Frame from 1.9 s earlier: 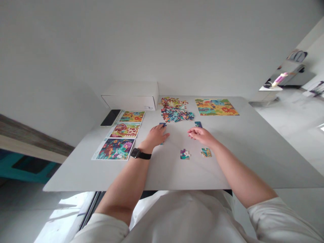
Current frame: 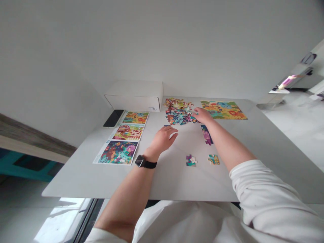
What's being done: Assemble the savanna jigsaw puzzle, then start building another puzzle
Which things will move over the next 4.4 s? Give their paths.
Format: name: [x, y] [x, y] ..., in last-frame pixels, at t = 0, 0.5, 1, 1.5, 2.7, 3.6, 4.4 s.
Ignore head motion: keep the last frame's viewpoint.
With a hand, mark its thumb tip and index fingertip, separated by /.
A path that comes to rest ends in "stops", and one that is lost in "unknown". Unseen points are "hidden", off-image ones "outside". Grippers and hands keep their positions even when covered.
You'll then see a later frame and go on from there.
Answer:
teal and white puzzle piece: [194, 113] [192, 111] [188, 133] [196, 144] [201, 161] [205, 161] [206, 158]
purple and white puzzle piece: [191, 161] [191, 161] [191, 161] [191, 161] [192, 161] [195, 160] [198, 158]
left hand: [177, 134]/[178, 132] [175, 132]/[176, 130] [190, 134]/[183, 133] [194, 145]/[194, 142] [189, 166]/[193, 154] [194, 162]/[200, 161] [198, 163]/[203, 161]
right hand: [192, 114]/[192, 111] [189, 115]/[189, 109] [192, 139]/[189, 129] [199, 142]/[197, 141] [199, 159]/[202, 157] [204, 156]/[203, 156] [210, 153]/[209, 152]

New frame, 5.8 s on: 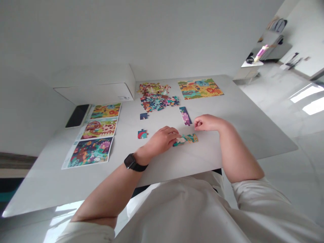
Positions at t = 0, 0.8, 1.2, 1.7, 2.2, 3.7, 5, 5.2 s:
left hand: [177, 140]/[182, 139] [173, 136]/[178, 135] [153, 118]/[155, 126] [156, 124]/[157, 115] [157, 125]/[159, 118] [159, 127]/[161, 120] [160, 129]/[162, 122] [160, 130]/[162, 123]
right hand: [194, 131]/[195, 130] [189, 133]/[191, 133] [184, 119]/[189, 127] [188, 107]/[184, 99] [173, 104]/[172, 94] [181, 99]/[179, 95] [177, 105]/[176, 98] [177, 104]/[176, 99]

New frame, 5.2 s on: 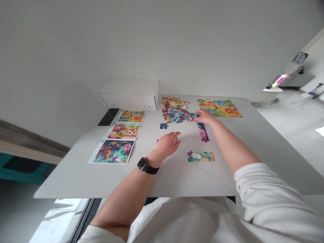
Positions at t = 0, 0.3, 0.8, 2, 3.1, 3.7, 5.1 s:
blue patterned puzzle piece: [196, 115] [199, 111] [198, 111] [196, 114] [183, 133] [185, 132] [200, 124]
left hand: [178, 141]/[180, 135] [178, 141]/[180, 135] [178, 141]/[180, 135] [179, 142]/[181, 135] [180, 131]/[177, 134] [180, 132]/[178, 136] [171, 130]/[171, 121]
right hand: [194, 119]/[194, 114] [198, 114]/[198, 112] [193, 115]/[193, 111] [197, 115]/[196, 112] [187, 133]/[189, 136] [189, 132]/[190, 135] [201, 125]/[201, 123]

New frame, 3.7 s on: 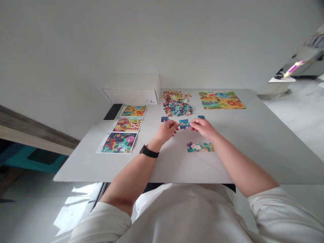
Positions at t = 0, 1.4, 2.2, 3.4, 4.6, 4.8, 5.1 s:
blue patterned puzzle piece: [184, 124] [201, 117] [201, 116] [206, 113] [202, 118] [196, 121] [188, 128]
left hand: [179, 124]/[178, 128] [171, 123]/[172, 114] [170, 119]/[170, 115] [208, 165]/[212, 149] [179, 138]/[177, 130] [182, 131]/[181, 128] [184, 130]/[183, 134]
right hand: [188, 124]/[189, 127] [202, 118]/[202, 116] [202, 118]/[201, 116] [207, 113]/[208, 113] [202, 116]/[202, 118] [197, 118]/[198, 121] [189, 124]/[190, 125]

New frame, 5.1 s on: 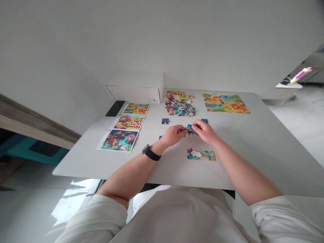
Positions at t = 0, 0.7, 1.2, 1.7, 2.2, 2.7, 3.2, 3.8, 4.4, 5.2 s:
blue patterned puzzle piece: [190, 130] [202, 115] [192, 122] stops
teal, pink and purple puzzle piece: hidden hidden hidden hidden hidden hidden hidden [183, 106] [183, 108] [189, 124]
left hand: [186, 132]/[185, 135] [186, 125]/[185, 128] [186, 126]/[186, 129] [186, 134]/[188, 134] [184, 133]/[186, 133] [182, 133]/[185, 131] [183, 134]/[185, 132] [183, 134]/[186, 132] [183, 131]/[185, 131] [187, 125]/[184, 128]
right hand: [191, 126]/[192, 127] [202, 120]/[201, 118] [196, 125]/[192, 124] [203, 116]/[200, 117] [203, 114]/[199, 111] [182, 118]/[179, 114] [182, 116]/[181, 113] [180, 115]/[180, 112] [182, 105]/[181, 108] [197, 125]/[195, 123]

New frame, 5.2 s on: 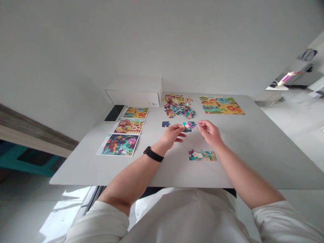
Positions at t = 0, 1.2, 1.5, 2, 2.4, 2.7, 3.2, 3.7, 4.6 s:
teal, pink and purple puzzle piece: [189, 126] [188, 125] [187, 124] [188, 125] [192, 130] [193, 133] [187, 150] [186, 155] [185, 155]
left hand: [187, 127]/[184, 130] [185, 125]/[180, 129] [182, 124]/[177, 128] [183, 125]/[178, 129] [188, 129]/[183, 132] [189, 135]/[185, 136] [187, 150]/[185, 146] [187, 155]/[183, 151] [185, 155]/[181, 152]
right hand: [197, 127]/[195, 125] [211, 117]/[208, 125] [216, 113]/[213, 123] [213, 115]/[210, 124] [197, 129]/[196, 128] [194, 133]/[196, 130] [192, 138]/[193, 139] [193, 151]/[194, 149] [191, 156]/[194, 153]

